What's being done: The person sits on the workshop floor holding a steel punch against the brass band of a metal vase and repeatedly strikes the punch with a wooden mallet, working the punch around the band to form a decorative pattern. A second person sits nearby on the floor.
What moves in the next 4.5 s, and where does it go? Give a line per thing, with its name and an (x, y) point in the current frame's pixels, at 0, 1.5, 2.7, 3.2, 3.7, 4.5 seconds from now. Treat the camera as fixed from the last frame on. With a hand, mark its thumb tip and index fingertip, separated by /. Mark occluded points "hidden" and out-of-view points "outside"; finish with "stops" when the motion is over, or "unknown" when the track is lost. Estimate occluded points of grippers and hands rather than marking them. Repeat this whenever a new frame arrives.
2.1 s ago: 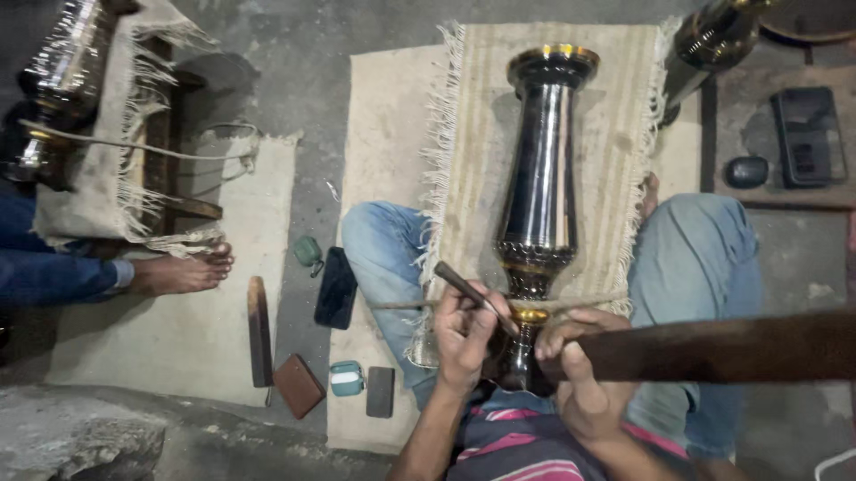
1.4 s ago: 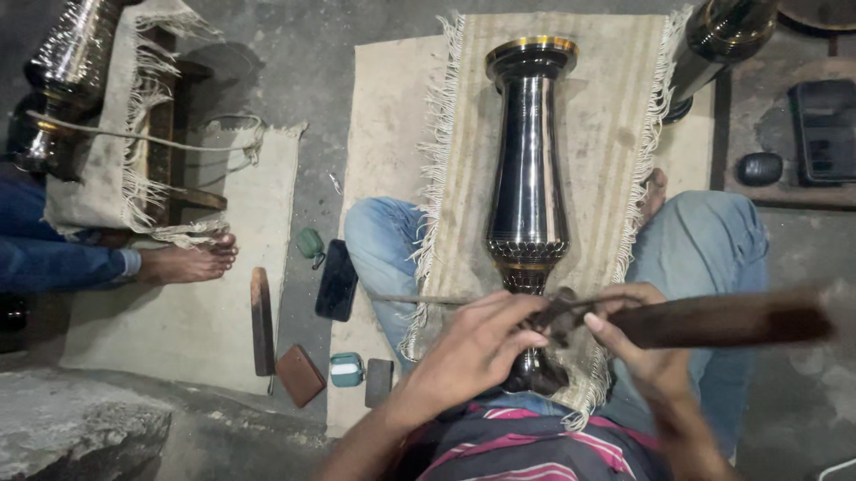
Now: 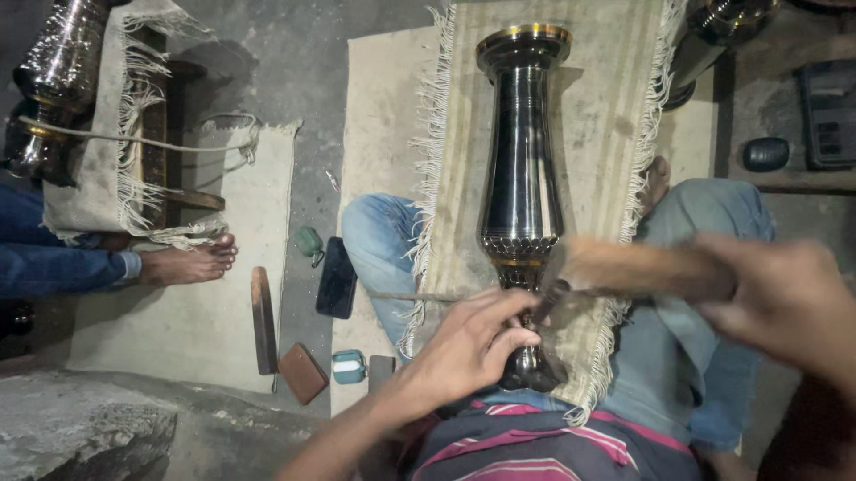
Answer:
steel punch: (547, 303) (516, 295) (485, 295) (447, 285) (463, 287) (509, 288)
wooden mallet stick: (662, 271) (700, 268) (642, 248) (485, 183) (509, 225) (578, 232)
left hand: (537, 336)/(536, 305) (498, 322)/(503, 291) (477, 320)/(483, 298) (467, 313)/(462, 301) (480, 305)/(466, 283) (515, 310)/(499, 278)
right hand: (685, 306)/(675, 255) (666, 308)/(645, 235) (591, 274)/(598, 202) (572, 238)/(521, 200) (579, 246)/(514, 181) (645, 260)/(605, 200)

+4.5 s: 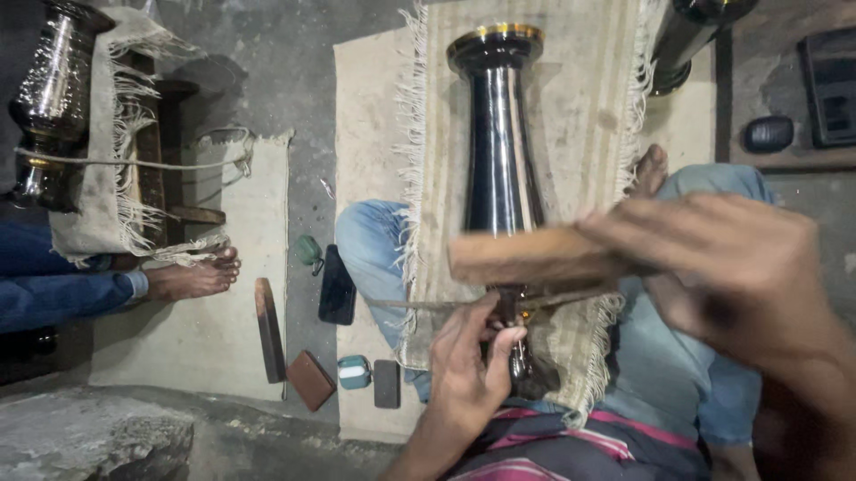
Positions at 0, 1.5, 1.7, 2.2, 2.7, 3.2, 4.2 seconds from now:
steel punch: (508, 307) (483, 325) (477, 330) (463, 322) (480, 326) (496, 326) (456, 327)
wooden mallet stick: (575, 250) (524, 254) (562, 270) (476, 241) (526, 280) (617, 259) (537, 260)
left hand: (516, 330)/(497, 297) (502, 350)/(493, 330) (498, 350)/(487, 336) (489, 340)/(469, 322) (489, 342)/(480, 320) (489, 349)/(491, 320) (479, 347)/(470, 333)
right hand: (651, 276)/(601, 216) (595, 278)/(530, 245) (590, 283)/(515, 249) (535, 259)/(476, 216) (598, 294)/(528, 243) (681, 308)/(636, 229) (546, 273)/(469, 239)

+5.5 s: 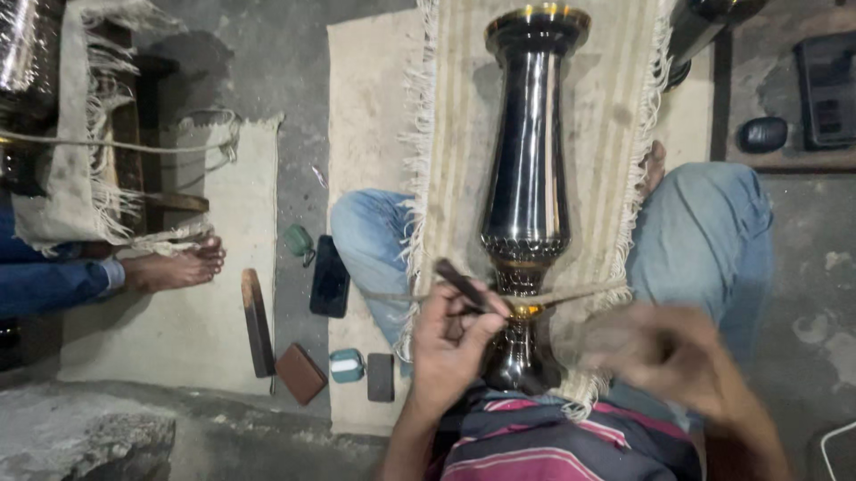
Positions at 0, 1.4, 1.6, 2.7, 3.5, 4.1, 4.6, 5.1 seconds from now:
steel punch: (467, 289) (543, 298) (556, 303) (548, 308) (578, 324) (588, 325) (585, 336) (583, 333)
wooden mallet stick: (635, 342) (655, 231) (665, 239) (644, 280) (668, 302) (700, 288) (757, 302) (688, 294)
left hand: (498, 319)/(480, 287) (538, 326)/(533, 290) (536, 327)/(544, 293) (538, 341)/(536, 300) (550, 349)/(566, 311) (553, 350)/(571, 315) (550, 355)/(573, 324) (546, 354)/(570, 320)
right hand: (599, 372)/(593, 326) (672, 271)/(687, 236) (686, 268)/(690, 229) (616, 304)/(630, 275) (693, 325)/(698, 304) (695, 326)/(698, 283) (687, 302)/(712, 291) (683, 306)/(694, 272)

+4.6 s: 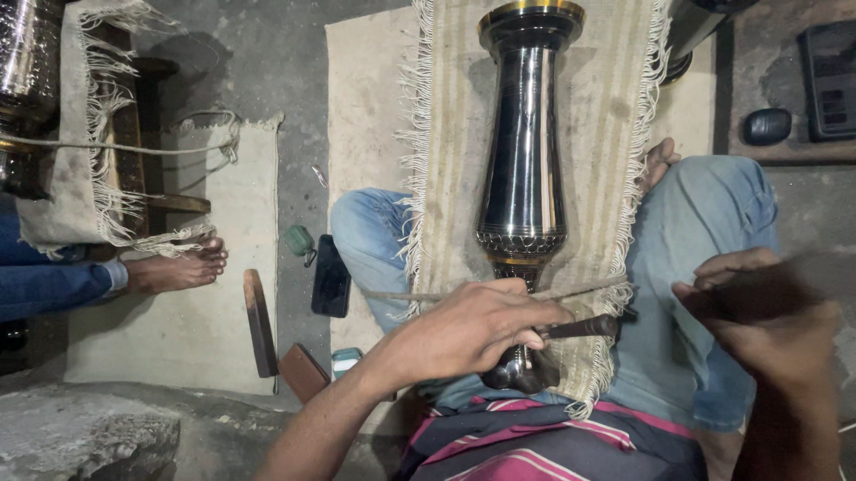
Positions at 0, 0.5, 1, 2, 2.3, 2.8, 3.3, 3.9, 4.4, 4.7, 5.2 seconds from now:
steel punch: (578, 329) (576, 325) (582, 327) (491, 304) (493, 316) (514, 315) (512, 312) (497, 310) (514, 314) (567, 315) (569, 310)
wooden mallet stick: (756, 291) (684, 285) (702, 295) (559, 230) (599, 251) (600, 263) (621, 270) (579, 216) (697, 315) (689, 289) (688, 272)
left hand: (543, 348)/(565, 317) (539, 347)/(562, 312) (542, 348)/(566, 317) (506, 333)/(492, 312) (505, 335)/(494, 315) (516, 336)/(513, 306) (508, 337)/(510, 308) (500, 337)/(502, 313) (516, 347)/(516, 319) (557, 353)/(556, 309) (561, 348)/(556, 306)
right hand: (684, 294)/(709, 281) (679, 297)/(690, 262) (672, 306)/(681, 282) (623, 266)/(602, 203) (646, 284)/(597, 212) (647, 272)/(630, 211) (679, 293)/(659, 240) (612, 269)/(609, 209) (587, 333)/(600, 287) (632, 329)/(649, 307) (668, 298)/(688, 279)

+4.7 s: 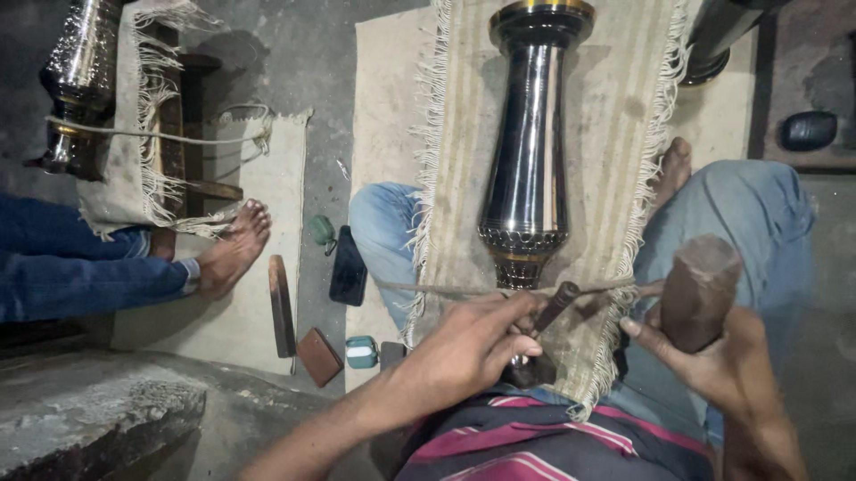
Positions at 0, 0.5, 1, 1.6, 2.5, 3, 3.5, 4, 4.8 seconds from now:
steel punch: (552, 307) (556, 302) (571, 314) (556, 308) (544, 303) (547, 308) (559, 319) (546, 318) (538, 332)
wooden mallet stick: (700, 291) (698, 272) (694, 287) (659, 262) (630, 262) (678, 227) (636, 287) (706, 321) (655, 299)
left hand: (539, 345)/(543, 300) (544, 340)/(543, 298) (549, 346)/(557, 313) (549, 343)/(546, 316) (544, 346)/(539, 321) (546, 350)/(542, 322) (545, 352)/(550, 328) (530, 351)/(538, 320) (513, 356)/(528, 324)
right hand: (634, 330)/(655, 309) (674, 299)/(698, 280) (674, 329)/(687, 300) (669, 302)/(674, 250) (681, 308)/(649, 236) (680, 302)/(667, 236) (681, 324)/(662, 264) (620, 341)/(643, 294) (668, 337)/(682, 282)

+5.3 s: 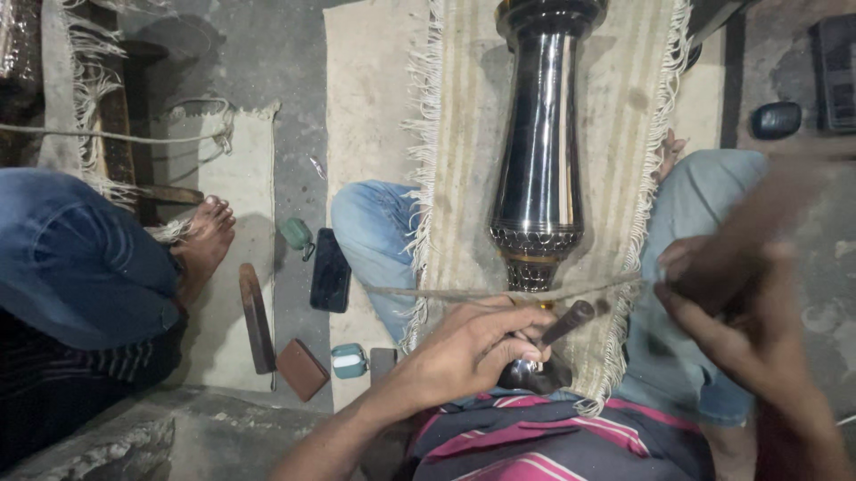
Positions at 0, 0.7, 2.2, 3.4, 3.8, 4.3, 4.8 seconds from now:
steel punch: (564, 325) (501, 302) (455, 294) (529, 301) (540, 306) (538, 301) (520, 310)
wooden mallet stick: (742, 234) (570, 249) (531, 376) (669, 222) (678, 209) (639, 246) (568, 254)
dark metal vase with brass bands: (539, 187) (539, 187) (536, 192) (522, 194) stops
left hand: (531, 350)/(548, 319) (512, 338)/(508, 314) (491, 317)/(480, 294) (531, 343)/(529, 305) (533, 344)/(535, 307) (536, 347)/(537, 316) (531, 342)/(524, 315)
right hand: (672, 305)/(688, 237) (671, 295)/(599, 218) (571, 403)/(573, 355) (665, 282)/(695, 205) (689, 298)/(663, 204) (708, 296)/(672, 211) (664, 254)/(626, 206)

